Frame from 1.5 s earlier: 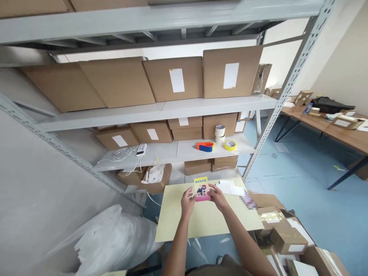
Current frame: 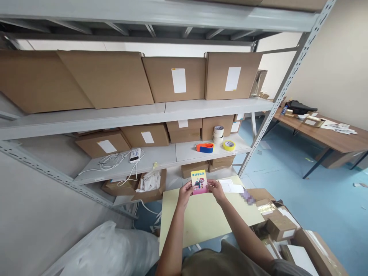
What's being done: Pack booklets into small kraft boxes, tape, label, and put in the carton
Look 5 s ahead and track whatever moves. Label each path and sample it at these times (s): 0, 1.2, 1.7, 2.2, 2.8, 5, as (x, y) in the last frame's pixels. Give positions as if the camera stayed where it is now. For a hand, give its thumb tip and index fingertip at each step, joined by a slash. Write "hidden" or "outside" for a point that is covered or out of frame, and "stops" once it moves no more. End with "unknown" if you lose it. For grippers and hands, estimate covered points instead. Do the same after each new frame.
yellow and pink booklet: (199, 182) (203, 204) (174, 203) stops
orange and blue tape dispenser: (205, 148) (205, 148) (205, 148) (205, 148) (205, 148) (241, 204)
left hand: (196, 186)/(195, 180) (205, 214)/(202, 209) unknown
right hand: (205, 186)/(206, 182) (209, 206)/(208, 206) (176, 204)/(176, 206) (182, 194)/(184, 192) (211, 161)/(210, 156) (233, 203)/(232, 199)

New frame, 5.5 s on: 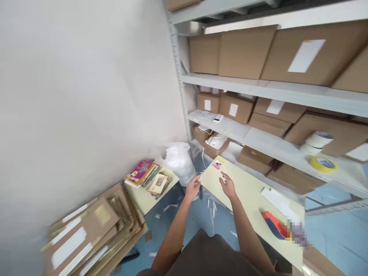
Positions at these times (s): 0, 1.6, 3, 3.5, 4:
small kraft box with white labels: (81, 238) (50, 253) (249, 173) (231, 165) (232, 160)
left hand: (201, 182)/(201, 177) outside (221, 170)/(220, 165) (220, 171)/(220, 168) (219, 167)/(218, 166)

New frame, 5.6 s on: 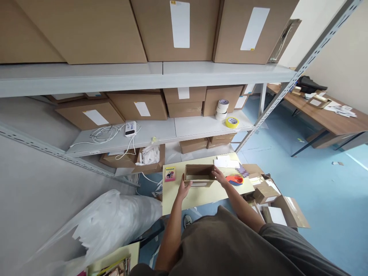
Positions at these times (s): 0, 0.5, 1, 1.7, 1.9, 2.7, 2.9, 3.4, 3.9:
small kraft box with white labels: (200, 175) (202, 175) (201, 175) (202, 176) (201, 176) (201, 180) (203, 180) (206, 179) (208, 179)
left hand: (191, 182)/(184, 173) (194, 183)/(192, 177) (194, 183)/(193, 177) (194, 177)/(190, 165) (193, 176)/(194, 171) (190, 175)/(187, 174) (193, 175)/(190, 173) (197, 173)/(194, 173) (197, 174)/(195, 174)
right hand: (212, 172)/(212, 166) (216, 171)/(216, 171) (213, 174)/(213, 172) (213, 178)/(217, 169) (212, 178)/(213, 170) (211, 182)/(210, 174) (214, 179)/(213, 172) (236, 178)/(234, 171) (234, 182)/(234, 180)

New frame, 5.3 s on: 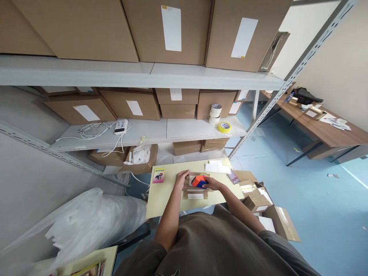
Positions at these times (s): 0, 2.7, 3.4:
orange and blue tape dispenser: hidden (200, 179) (227, 179)

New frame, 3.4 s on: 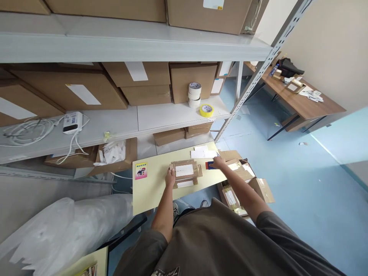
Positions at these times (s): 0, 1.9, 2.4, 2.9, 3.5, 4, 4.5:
orange and blue tape dispenser: (213, 165) (213, 176) stops
small kraft box with white labels: (185, 173) (176, 175) (178, 174) (180, 166) (181, 160) (178, 155) (180, 153)
left hand: (172, 169)/(173, 168) (158, 168)/(158, 169) (170, 178)/(167, 173) (175, 175)/(167, 168) (176, 170)/(174, 167) (177, 167)/(171, 160) (154, 180)/(148, 171)
right hand: (209, 166)/(212, 163) (188, 164)/(187, 168) (184, 174)/(187, 168) (192, 172)/(191, 163) (187, 165)/(189, 158) (185, 160)/(188, 153) (175, 164)/(176, 156)

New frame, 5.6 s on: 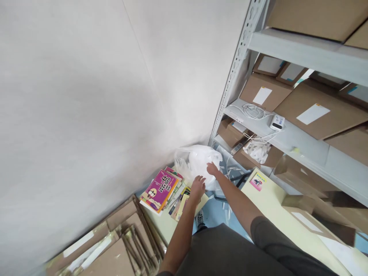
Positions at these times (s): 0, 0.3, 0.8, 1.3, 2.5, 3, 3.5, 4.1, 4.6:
yellow and pink booklet: (258, 182) (258, 182) (258, 182) (258, 182) (258, 182) (258, 182) (258, 182) (258, 182) (254, 175)
translucent white wrapping sheet: (205, 165) (205, 166) (229, 175) (296, 215) (295, 225) (284, 223) (288, 229) (283, 221) (283, 221)
left hand: (203, 183)/(207, 178) (202, 170)/(200, 161) (229, 171)/(222, 157) (294, 214)/(284, 205) (282, 208)/(268, 206) (272, 206)/(261, 197) (271, 221)/(268, 206) (264, 204)/(264, 196) (247, 177)/(247, 173)
right hand: (203, 165)/(202, 163) (209, 162)/(208, 161) (248, 171)/(248, 170) (340, 231)/(338, 236) (330, 244)/(324, 248) (314, 237)/(309, 239) (325, 244)/(324, 243) (284, 228)/(284, 219) (250, 186)/(249, 178)

